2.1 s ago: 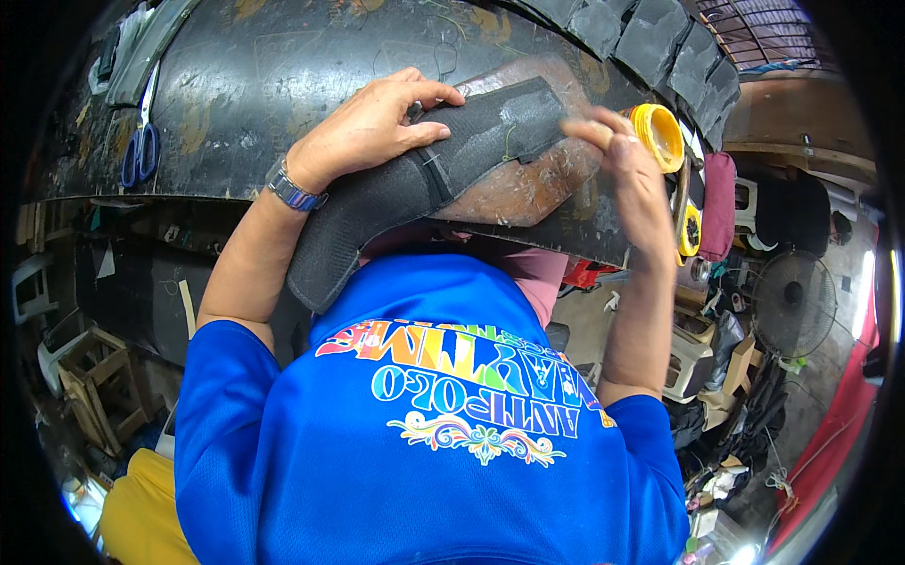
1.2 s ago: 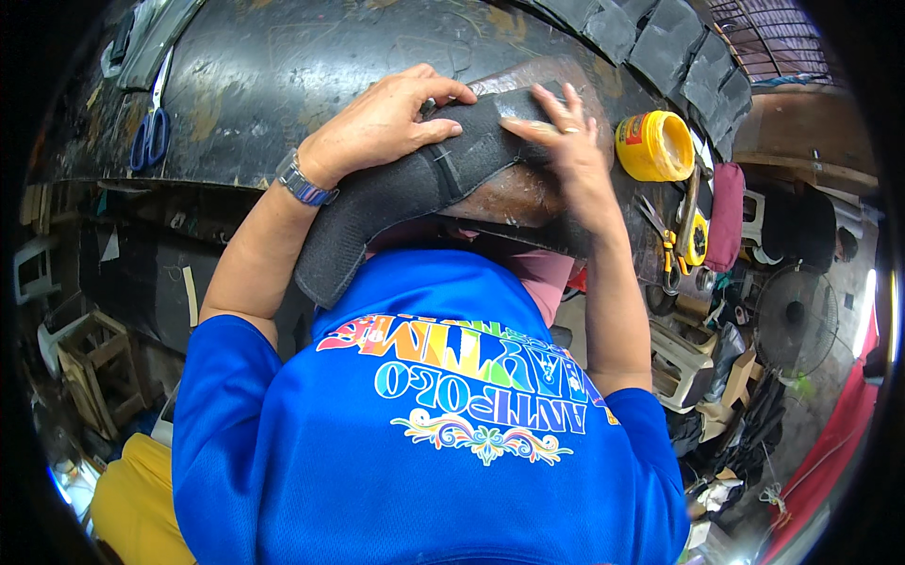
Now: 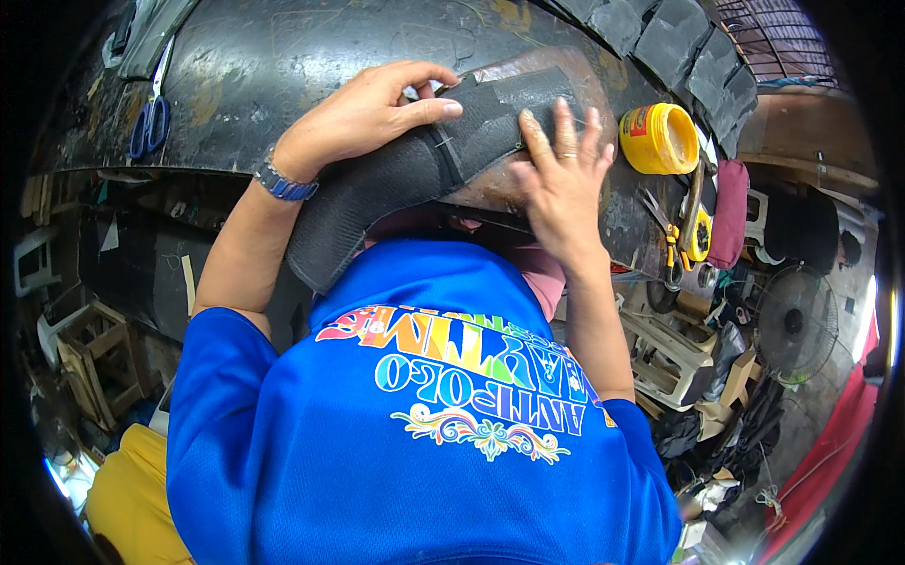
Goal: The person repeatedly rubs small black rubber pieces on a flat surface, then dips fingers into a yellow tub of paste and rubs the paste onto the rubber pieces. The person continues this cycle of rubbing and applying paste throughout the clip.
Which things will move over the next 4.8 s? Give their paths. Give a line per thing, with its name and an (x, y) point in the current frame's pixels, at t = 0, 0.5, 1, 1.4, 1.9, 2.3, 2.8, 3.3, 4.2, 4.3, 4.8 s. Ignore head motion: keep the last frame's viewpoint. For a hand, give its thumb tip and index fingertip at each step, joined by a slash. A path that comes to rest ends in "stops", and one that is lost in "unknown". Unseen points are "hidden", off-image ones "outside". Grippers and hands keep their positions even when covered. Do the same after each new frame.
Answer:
black rubber piece with seam: (438, 158) (438, 154) (523, 96) (522, 101) (540, 112) (546, 111) (553, 69) (539, 61) (554, 53) stops
left hand: (450, 114)/(451, 84) (440, 164)/(434, 140) (511, 101)/(520, 95) (512, 95)/(526, 89) (532, 88)/(551, 90) (550, 84)/(569, 93) (538, 68)/(542, 41) (522, 71)/(507, 54) (525, 59)/(529, 29) stops
right hand: (504, 169)/(524, 120) (642, 168)/(628, 142) (690, 114)/(681, 147) (683, 165)/(667, 193) (587, 170)/(584, 85) (582, 197)/(581, 108) (600, 190)/(570, 143) (516, 160)/(519, 107) (716, 136)/(699, 172) (661, 159)/(655, 199) (514, 163)/(522, 105)

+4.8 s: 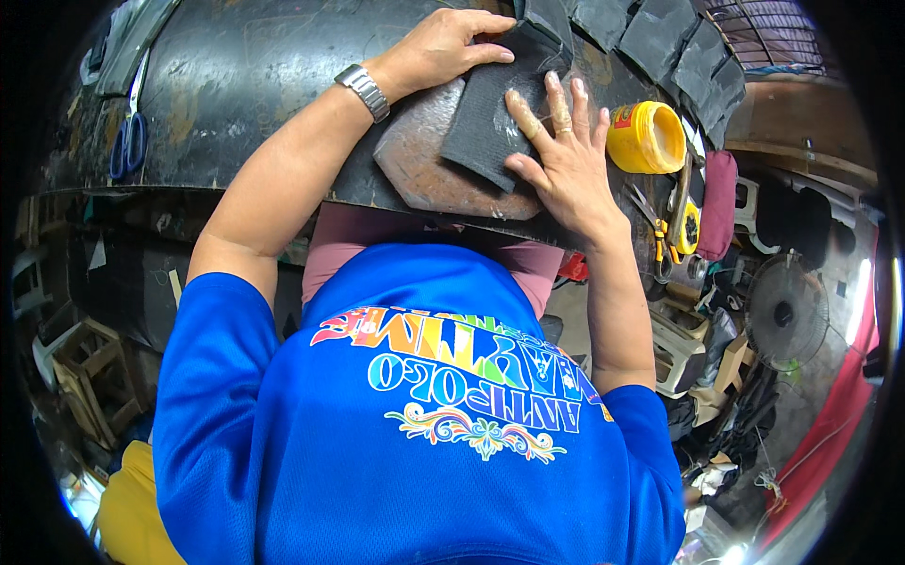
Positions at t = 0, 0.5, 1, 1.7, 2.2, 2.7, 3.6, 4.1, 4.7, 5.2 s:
right hand: (499, 164)/(505, 104) (578, 164)/(538, 135) (503, 181)/(524, 131) (507, 152)/(505, 101) (458, 232)/(461, 154) (538, 110)/(486, 87) (460, 165)/(468, 98) (466, 242)/(462, 172) (460, 226)/(496, 143) (450, 236)/(464, 158)

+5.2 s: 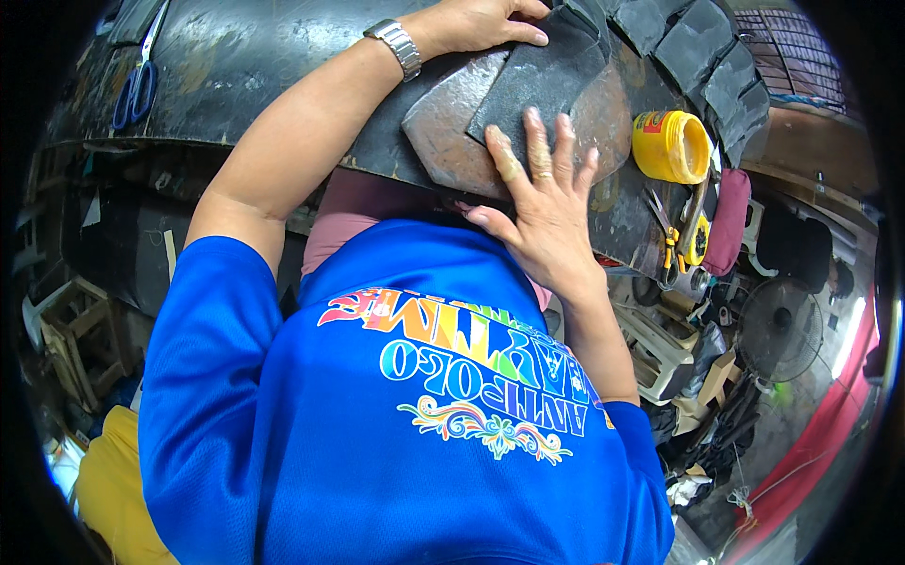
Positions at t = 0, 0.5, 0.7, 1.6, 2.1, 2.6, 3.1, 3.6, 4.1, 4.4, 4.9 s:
black rubber piece with seam: (574, 31) (574, 33) (575, 30) (574, 34) (569, 37) outside outside stops
left hand: (541, 40)/(547, 23) (542, 42)/(549, 26) (542, 41)/(548, 24) (537, 41)/(531, 24) (535, 41)/(536, 21) outside outside outside (612, 146)/(664, 78) (625, 161)/(682, 104) (629, 179)/(672, 90)
right hand: (468, 218)/(492, 140) (464, 200)/(496, 124) (469, 214)/(500, 137) (517, 152)/(565, 106) (654, 151)/(653, 113) (589, 150)/(656, 137) (579, 149)/(651, 134) (569, 152)/(644, 128) (648, 210)/(709, 221) (667, 230)/(713, 243) (641, 187)/(714, 181)

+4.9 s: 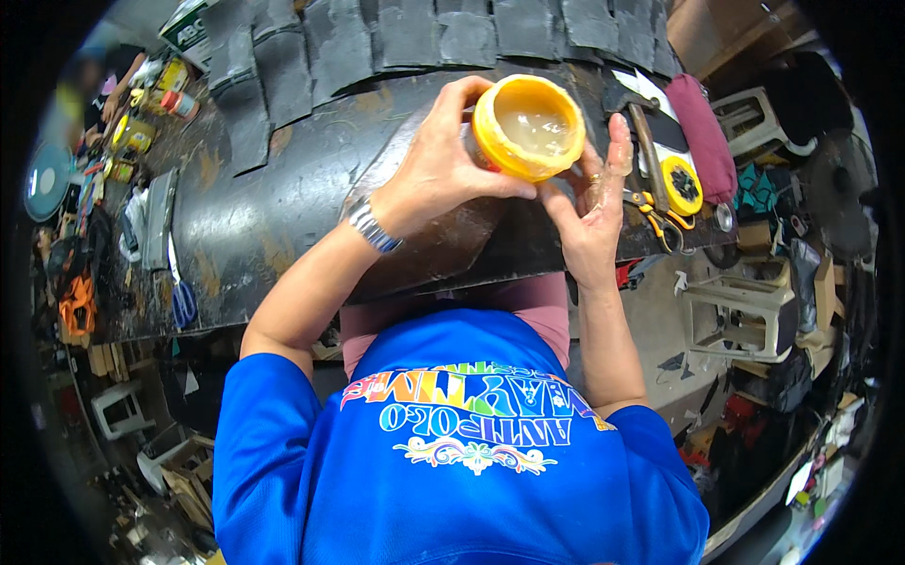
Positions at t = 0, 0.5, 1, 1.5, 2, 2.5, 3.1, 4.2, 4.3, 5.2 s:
yellow tub of paste: (526, 130) (419, 183) (417, 181) (420, 184) (436, 180) (460, 184) (446, 209) (449, 205) (445, 192) (435, 174)
left hand: (522, 193)/(493, 86) (439, 239)/(404, 137) (444, 227)/(407, 137) (460, 216)/(395, 138) (464, 213)/(416, 131) (477, 204)/(453, 133) (470, 227)/(443, 147) (468, 224)/(444, 141) (461, 220)/(443, 130) (453, 217)/(438, 121)
right hand: (539, 190)/(610, 120) (446, 236)/(446, 138) (441, 220)/(465, 152) (422, 242)/(470, 160) (527, 183)/(461, 140) (538, 220)/(495, 191) (541, 228)/(438, 196) (572, 249)/(522, 218) (557, 248)/(522, 199) (508, 229)/(485, 157)

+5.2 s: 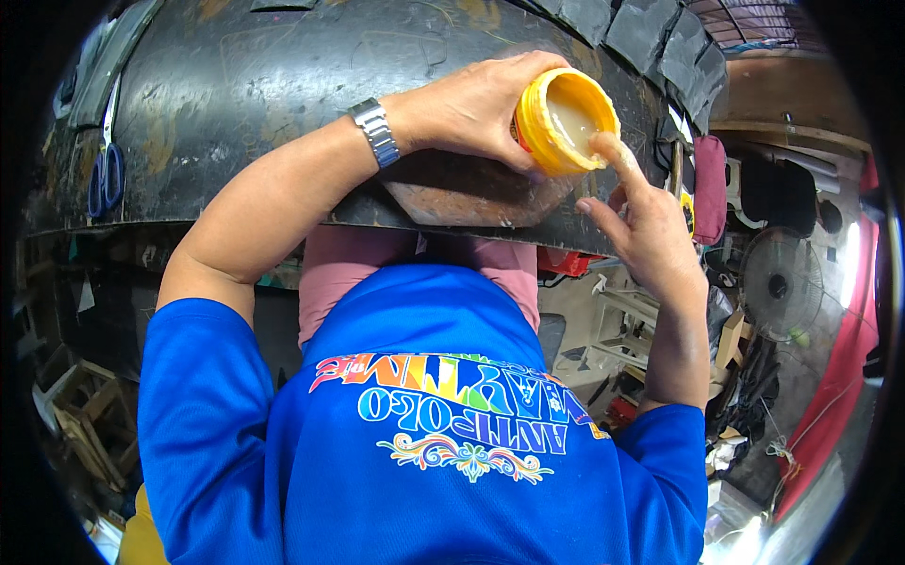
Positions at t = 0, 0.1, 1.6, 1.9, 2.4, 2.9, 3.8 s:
right hand: (589, 204)/(600, 132) (580, 212)/(590, 141) (640, 210)/(656, 136) (656, 174)/(595, 129) (600, 207)/(708, 147) (558, 169)/(664, 100) (512, 202)/(617, 152)

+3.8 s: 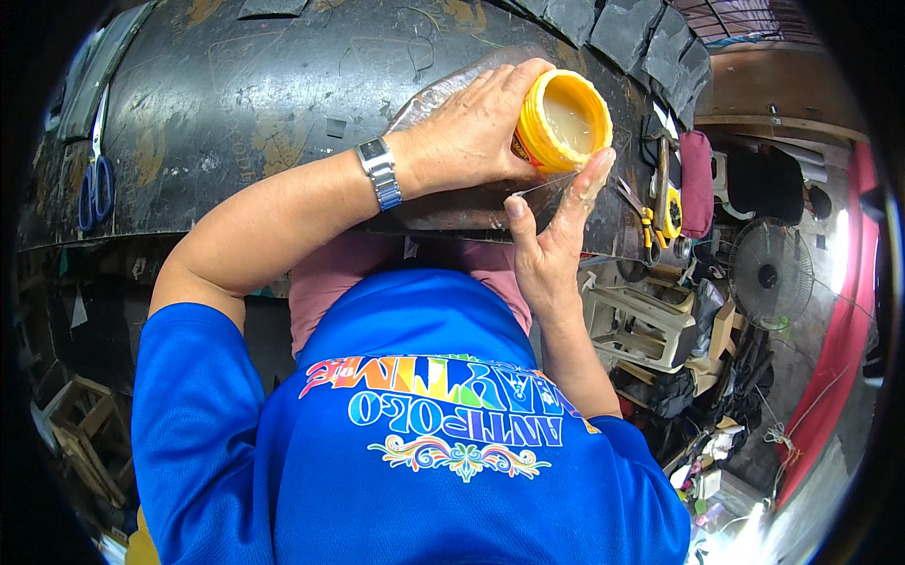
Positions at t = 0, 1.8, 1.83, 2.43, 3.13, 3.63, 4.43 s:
yellow tub of paste: (561, 123) (561, 132) (560, 132) (561, 136) (552, 140) (563, 122) (549, 113)
left hand: (536, 170)/(553, 72) (524, 184)/(560, 82) (525, 184)/(561, 81) (524, 181)/(558, 87) (518, 195)/(553, 103) (505, 118)/(536, 39) (525, 160)/(554, 59)
right hand: (502, 203)/(604, 151) (593, 181)/(611, 124) (594, 185)/(611, 124) (651, 130)/(593, 103) (585, 112)/(564, 87) (639, 143)/(635, 120) (557, 157)/(630, 86)

